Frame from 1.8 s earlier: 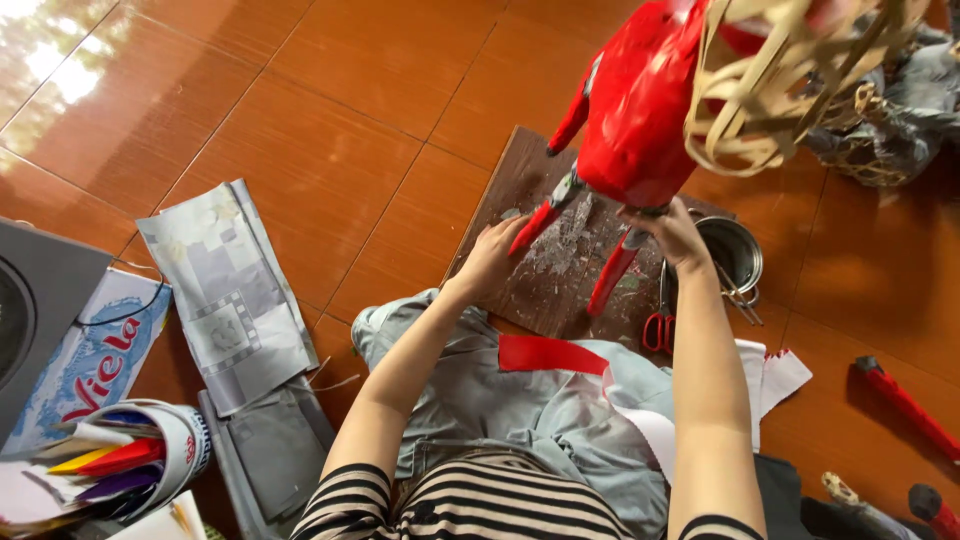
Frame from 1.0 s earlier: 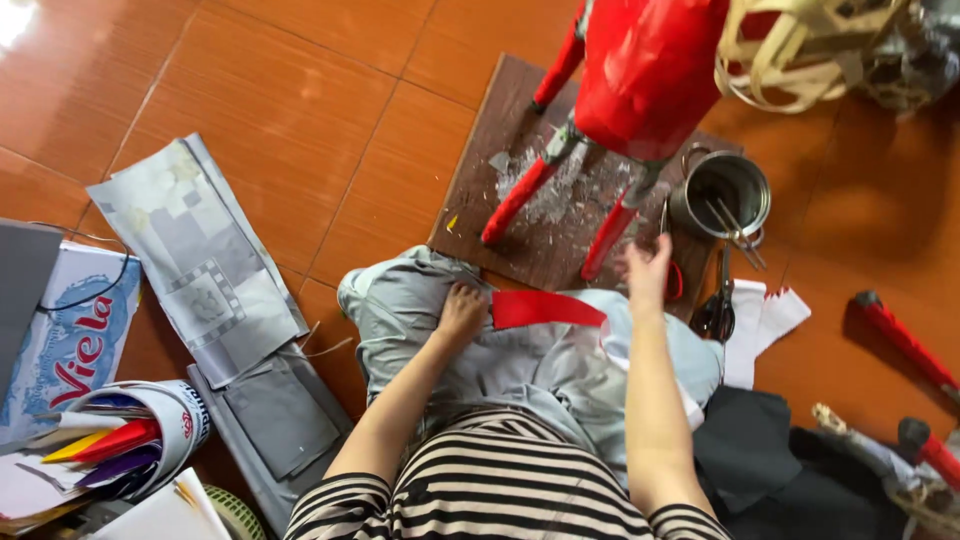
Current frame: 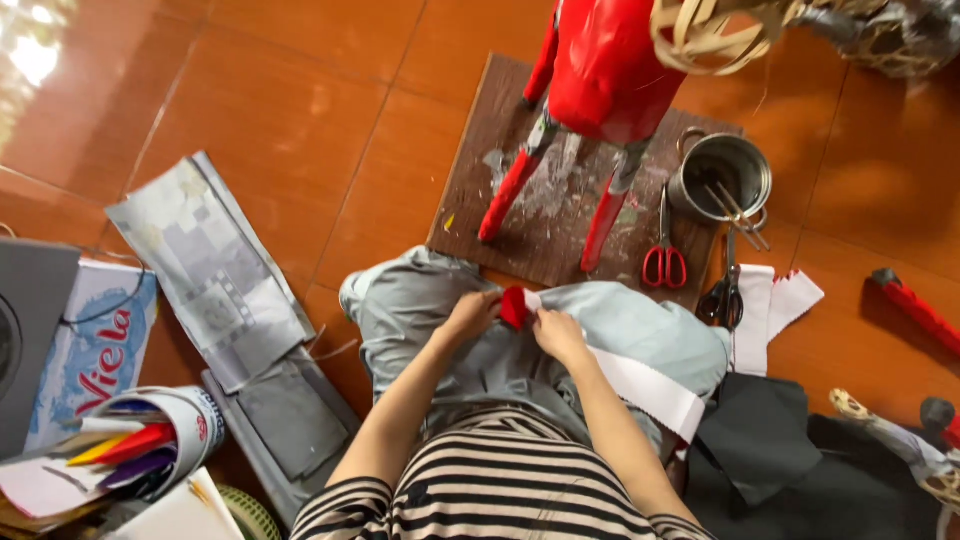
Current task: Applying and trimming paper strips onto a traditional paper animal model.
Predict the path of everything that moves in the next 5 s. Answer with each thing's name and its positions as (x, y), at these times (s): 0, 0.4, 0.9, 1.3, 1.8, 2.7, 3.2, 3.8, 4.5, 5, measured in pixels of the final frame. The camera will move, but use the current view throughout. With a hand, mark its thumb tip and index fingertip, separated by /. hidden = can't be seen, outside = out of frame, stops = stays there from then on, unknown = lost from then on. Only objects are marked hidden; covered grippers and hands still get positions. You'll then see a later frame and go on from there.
red paper strip with white back: (528, 309) (523, 305) (533, 284) (525, 278) (519, 301) (490, 270) (490, 265) (519, 331) (537, 315) (546, 315)
left hand: (501, 306)/(501, 300) (497, 306)/(499, 296) (490, 292)/(491, 291) (502, 286)/(512, 277) (481, 268)/(503, 257) (414, 201)/(435, 181) (388, 193)/(399, 175) (516, 305)/(527, 281) (511, 285)/(517, 267) (507, 285)/(521, 251)
right hand: (536, 324)/(540, 313) (531, 305)/(528, 296) (542, 287)/(544, 272) (531, 280)/(529, 262) (528, 286)/(522, 262) (528, 304)/(520, 287) (533, 306)/(524, 289) (528, 327)/(514, 319) (530, 297)/(529, 264) (550, 271)/(553, 266)

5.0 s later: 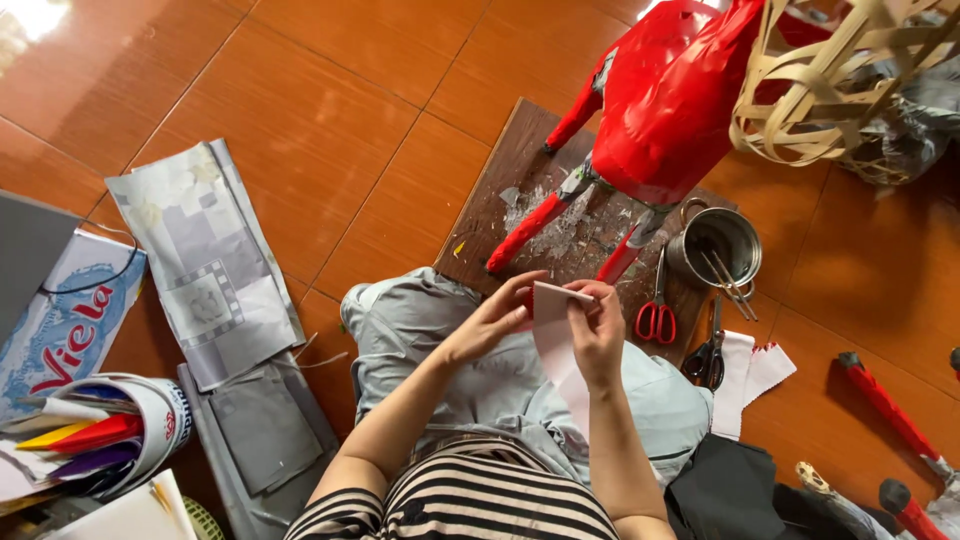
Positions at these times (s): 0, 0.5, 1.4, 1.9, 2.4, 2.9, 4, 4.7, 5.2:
red paper strip with white back: (558, 345) (556, 318) (533, 341) (524, 341) (529, 329) (524, 322) (514, 318) (527, 338) (534, 326)
left hand: (530, 310)/(546, 279) (543, 337)/(551, 319) (523, 353)/(534, 344) (521, 334)/(530, 321) (526, 326)/(534, 313) (517, 319)/(524, 306) (504, 313)/(515, 305) (506, 306)/(513, 306) (530, 330)/(529, 312)
right hand: (571, 302)/(575, 298) (605, 281)/(610, 277) (828, 313)/(820, 307) outside (645, 303)/(633, 301) (540, 351)/(547, 314) (527, 350)/(526, 341) (558, 321)/(560, 317) (551, 328)/(551, 325)

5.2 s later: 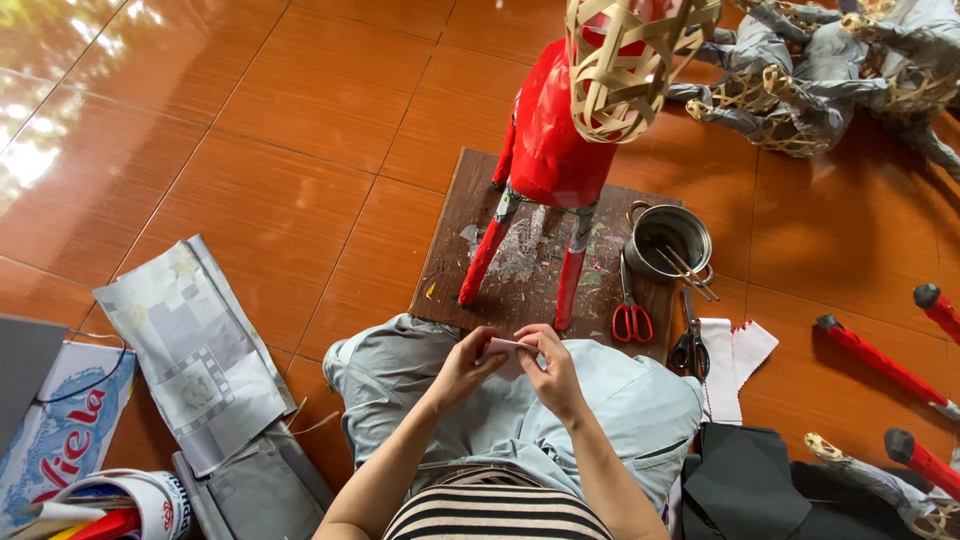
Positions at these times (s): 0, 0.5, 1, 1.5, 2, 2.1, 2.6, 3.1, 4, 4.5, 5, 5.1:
red paper strip with white back: (506, 353) (496, 327) (501, 337) (495, 330) (497, 329) (491, 330) (493, 347) (435, 346) (426, 394) (431, 397) (436, 388) (436, 385)
left hand: (505, 357)/(501, 340) (482, 314)/(489, 301) (483, 320)/(491, 308) (482, 315)/(487, 303) (487, 317)/(487, 306) (486, 316)/(489, 303) (483, 320)/(494, 302) (393, 290)/(413, 274) (400, 338)/(426, 336) (404, 339)/(431, 337) (413, 333)/(437, 332) (415, 336)/(435, 331)
right hand: (520, 351)/(519, 348) (518, 341)/(516, 330) (519, 332)/(514, 329) (515, 338)/(514, 334) (511, 334)/(510, 325) (509, 337)/(506, 328) (503, 343)/(496, 334) (536, 357)/(528, 335) (631, 333)/(645, 319) (636, 334)/(652, 310) (627, 326)/(644, 308) (623, 326)/(636, 314)

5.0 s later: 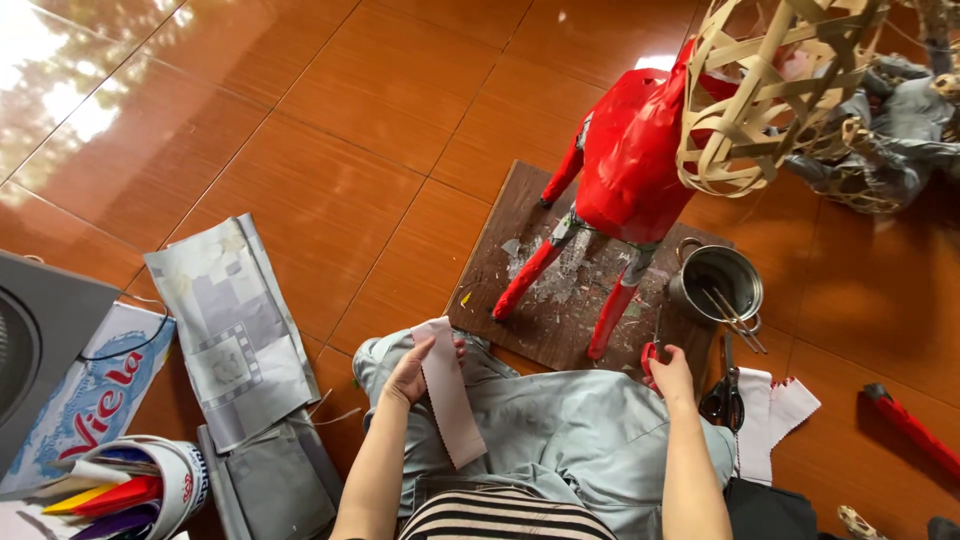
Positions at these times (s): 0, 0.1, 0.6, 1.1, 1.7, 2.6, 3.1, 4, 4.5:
red paper strip with white back: (449, 393) (449, 390) (468, 362) (472, 336) (471, 312) (516, 360) (499, 336) (472, 329) (481, 326)
red-handled scissors: (654, 347) (648, 354) (597, 381) (537, 388) (534, 392) (578, 349) (521, 373) (518, 380) (540, 390)
left hand: (434, 335)/(456, 337) (435, 338)/(455, 336) (453, 315)/(475, 307) (471, 301)/(475, 278) (468, 320)/(482, 272) (507, 368)/(524, 331) (479, 317)/(517, 338) (480, 308)/(485, 317) (489, 327)/(485, 336)
right hand: (647, 359)/(665, 343) (643, 358)/(657, 348) (589, 395)/(582, 378) (551, 412)/(534, 397) (580, 405)/(521, 403) (543, 383)/(554, 350) (525, 379)/(529, 359) (545, 411)/(526, 384) (582, 405)/(533, 399)

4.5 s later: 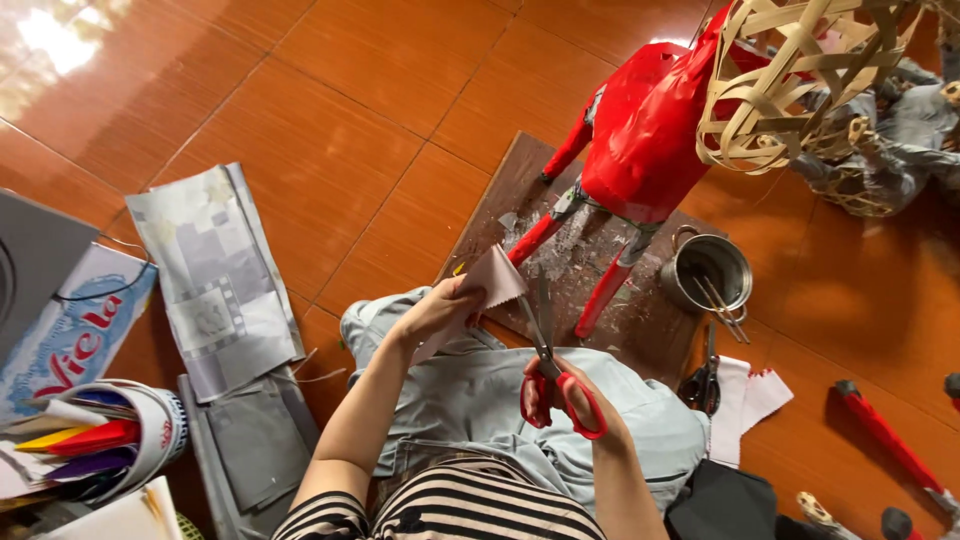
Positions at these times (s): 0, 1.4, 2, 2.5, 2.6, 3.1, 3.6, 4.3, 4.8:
red paper strip with white back: (477, 294) (476, 312) (475, 324) (475, 329) (475, 330) (474, 330) (471, 335) stops
red-handled scissors: (547, 360) (693, 352) (645, 316) (660, 327) stops
left hand: (485, 296)/(480, 305) (486, 313)/(480, 327) (486, 321)/(482, 335) (486, 322)/(490, 331) stops
right hand: (576, 380)/(525, 370) (698, 384)/(671, 376) (641, 336)/(650, 335) (594, 370)/(602, 353) (555, 396)/(557, 372) (474, 447)/(467, 428) (452, 435)/(457, 421) (428, 452)/(432, 430) (422, 462)/(424, 459)

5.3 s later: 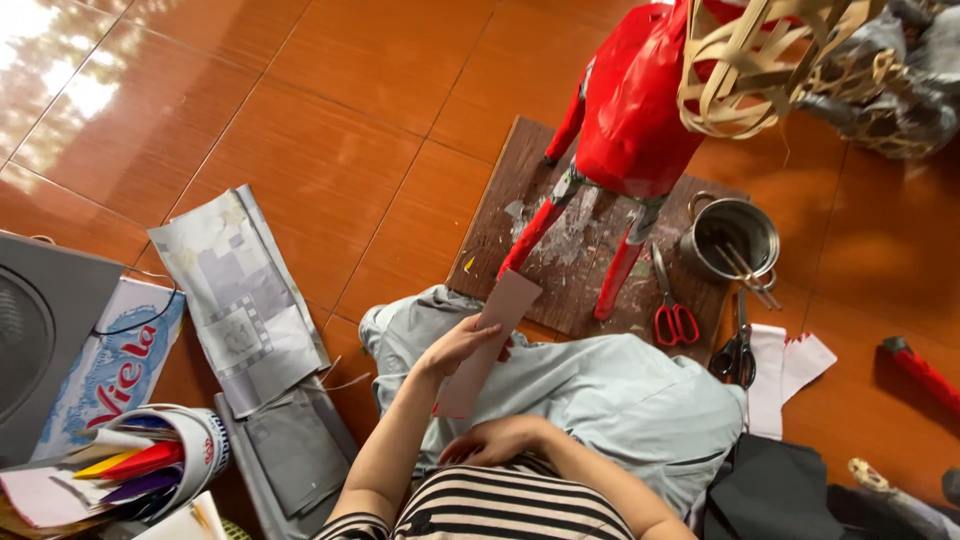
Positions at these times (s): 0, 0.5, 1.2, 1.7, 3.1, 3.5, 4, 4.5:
red paper strip with white back: (486, 343) (513, 369) (505, 309) (618, 395) (566, 323) (561, 330) (543, 328) (551, 320)
wooden glue stick: (742, 278) (742, 278) (742, 278) (742, 278) (742, 278) (742, 278) (768, 286) (739, 275)
left hand: (499, 325)/(509, 329) (524, 352)/(534, 367) (509, 318)/(521, 312) (617, 408)/(627, 408) (553, 343)/(556, 331) (540, 350)/(532, 337) (515, 341)/(511, 339) (520, 332)/(519, 331)
right hand: (459, 466)/(445, 463) (545, 365)/(529, 347) (774, 345)/(736, 280) (869, 346)/(816, 343) (665, 316)/(654, 303) (717, 324)/(741, 321) (735, 325)/(743, 317) (708, 337)/(715, 321)

